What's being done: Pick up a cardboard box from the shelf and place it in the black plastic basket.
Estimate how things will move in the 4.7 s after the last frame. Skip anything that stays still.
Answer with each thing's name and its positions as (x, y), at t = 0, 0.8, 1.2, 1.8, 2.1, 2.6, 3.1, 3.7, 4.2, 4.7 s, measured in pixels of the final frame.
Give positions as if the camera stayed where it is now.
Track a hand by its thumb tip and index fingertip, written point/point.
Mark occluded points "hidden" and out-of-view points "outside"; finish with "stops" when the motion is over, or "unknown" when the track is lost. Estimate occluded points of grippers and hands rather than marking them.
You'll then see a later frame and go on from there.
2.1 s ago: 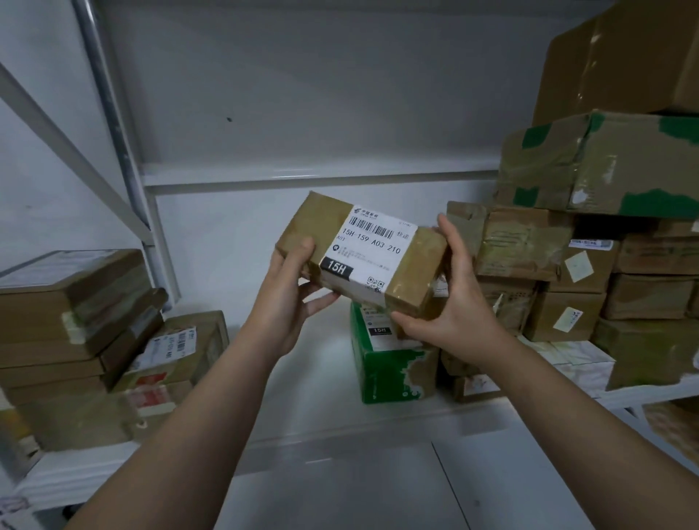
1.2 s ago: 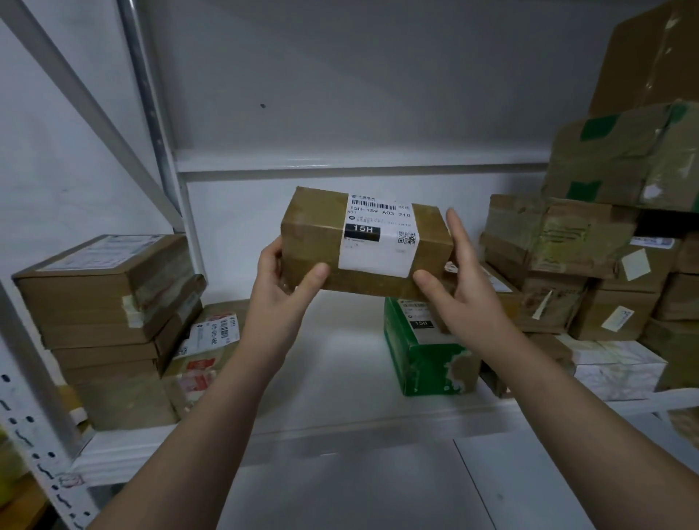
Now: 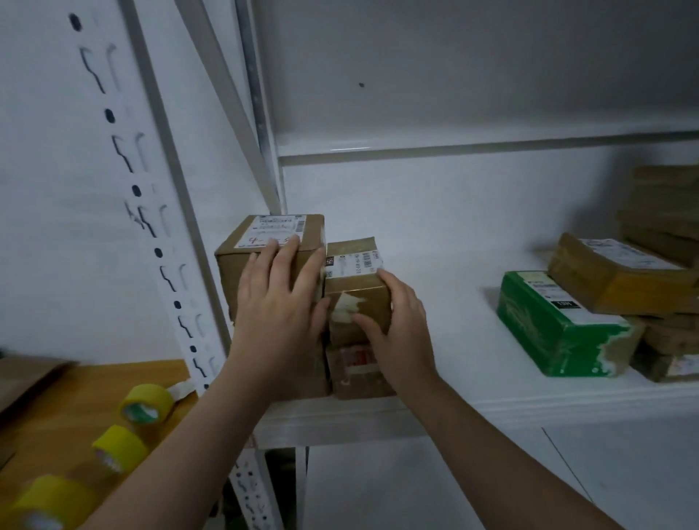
small brown box with red handwriting on label: (619, 275) (619, 275) (619, 275) (607, 261) (605, 254) (591, 256) (469, 294) (437, 341) (428, 330) (427, 337)
left hand: (322, 299)/(310, 250) (461, 319)/(459, 280) (617, 334)/(608, 291) (651, 284)/(642, 277) (633, 283)/(611, 262) (604, 293)/(604, 264) (482, 326)/(464, 297) (432, 397)/(441, 360) (437, 373)/(440, 350) (576, 354)/(564, 318)
right hand: (356, 309)/(376, 269) (503, 312)/(499, 289) (676, 329)/(670, 308) outside outside (697, 300)/outside (525, 331)/(533, 280) (464, 368)/(474, 331) (470, 354)/(464, 318) (628, 352)/(627, 316)

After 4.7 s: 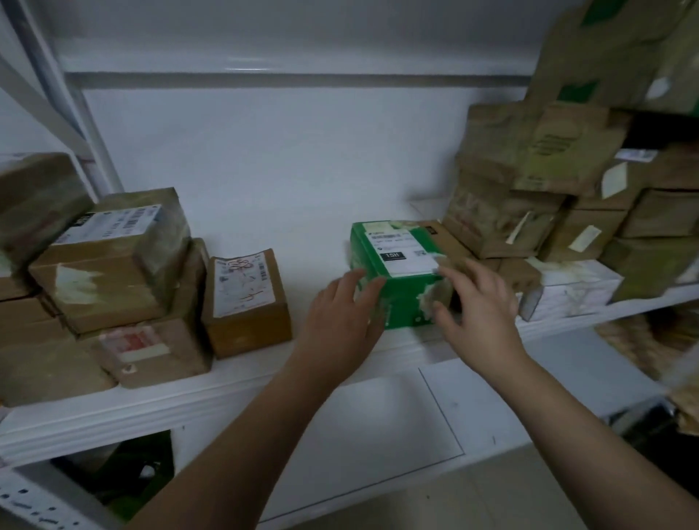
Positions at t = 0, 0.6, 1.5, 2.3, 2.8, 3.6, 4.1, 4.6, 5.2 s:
green box with 15H label: (402, 271) (393, 264) (428, 289) (408, 358) (495, 448) outside outside outside outside
left hand: (383, 310)/(378, 272) (389, 309)/(395, 309) (417, 310)/(373, 258) (372, 381)/(342, 318) (452, 483)/(418, 397) outside outside outside outside
right hand: (435, 301)/(439, 265) (433, 295)/(438, 294) (485, 299)/(479, 253) (461, 381)/(461, 335) (565, 505)/(560, 453) outside outside outside outside

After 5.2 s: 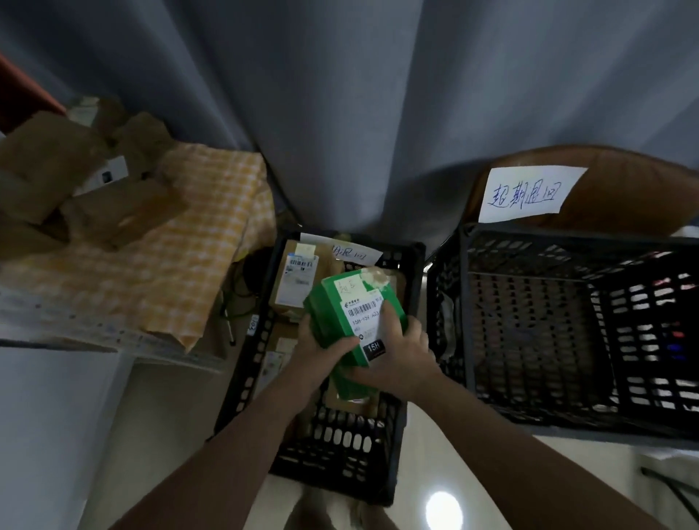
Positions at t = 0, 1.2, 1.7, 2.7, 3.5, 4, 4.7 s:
green box with 15H label: (356, 322) (363, 271) stops
left hand: (357, 335)/(321, 306) (310, 288)/(312, 269) (307, 309)/(301, 279) unknown
right hand: (340, 371)/(382, 300) (355, 286)/(361, 253) (362, 297)/(365, 262) unknown

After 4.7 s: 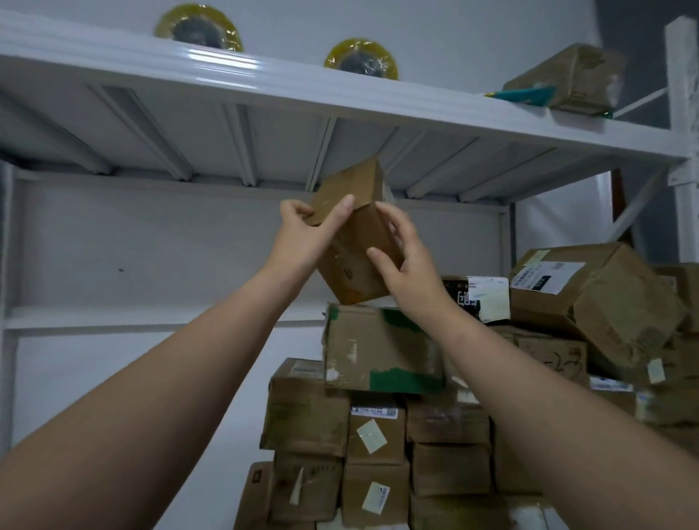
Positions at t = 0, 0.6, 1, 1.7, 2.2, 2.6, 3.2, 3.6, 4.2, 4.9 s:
brown cardboard box with 070 label: (352, 232) (222, 226) (141, 295) (90, 346) outside outside hidden hidden outside outside
left hand: (353, 197)/(318, 205) (148, 261)/(144, 227) (26, 309)/(46, 288) outside/(6, 344) outside outside unknown
right hand: (368, 246)/(371, 202) (223, 261)/(260, 218) (117, 331)/(199, 271) (91, 375)/(150, 326) outside outside unknown

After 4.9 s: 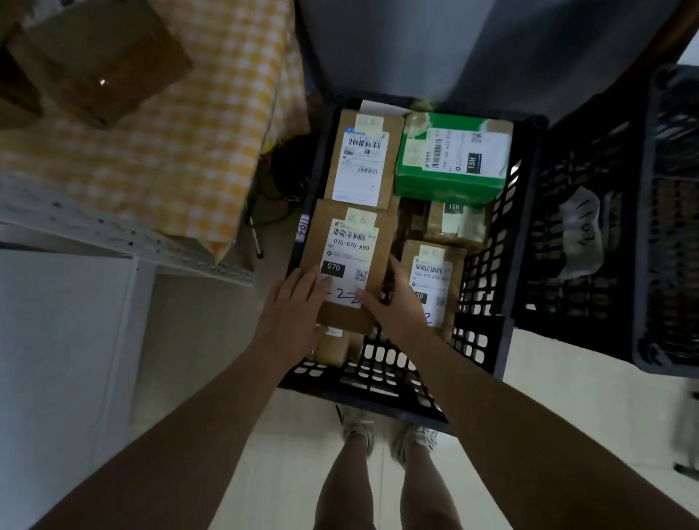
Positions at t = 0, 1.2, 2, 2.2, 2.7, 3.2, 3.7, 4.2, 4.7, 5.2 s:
left hand: (327, 321)/(327, 270) outside unknown
right hand: (356, 292)/(388, 254) outside/(389, 499) unknown

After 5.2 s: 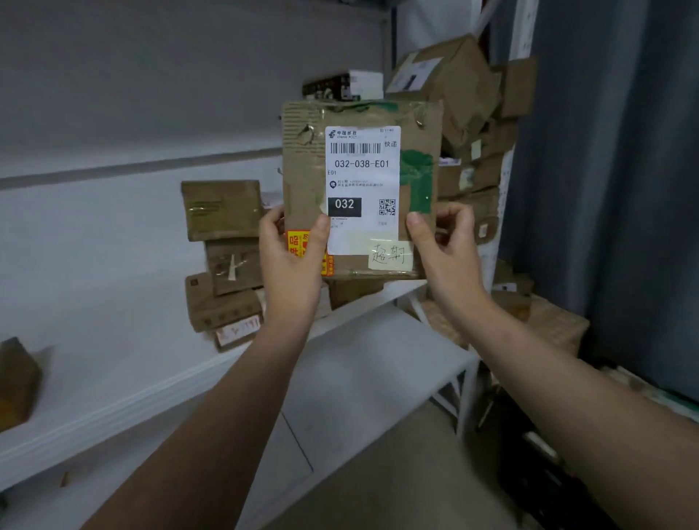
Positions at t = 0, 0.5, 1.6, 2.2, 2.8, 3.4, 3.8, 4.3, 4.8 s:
brown box with green patches and 032 label: (362, 190) (567, 389) (646, 449) (659, 434) (653, 445) (640, 447) (640, 447) hidden hidden
left hand: (322, 217)/(291, 204) (542, 395)/(514, 375) (603, 417)/(596, 411) (636, 432)/(630, 407) (620, 444)/(627, 433) (627, 372)/(624, 363) (607, 320)/(592, 308) (429, 290)/(415, 275) (237, 268)/(231, 230)
right hand: (410, 217)/(430, 215) (627, 428)/(643, 441) (683, 469)/(695, 467) (682, 446)/outside (662, 472)/(678, 454) (692, 399)/(690, 386) (645, 331)/(639, 322) (469, 284)/(460, 274) (290, 240)/(286, 220)

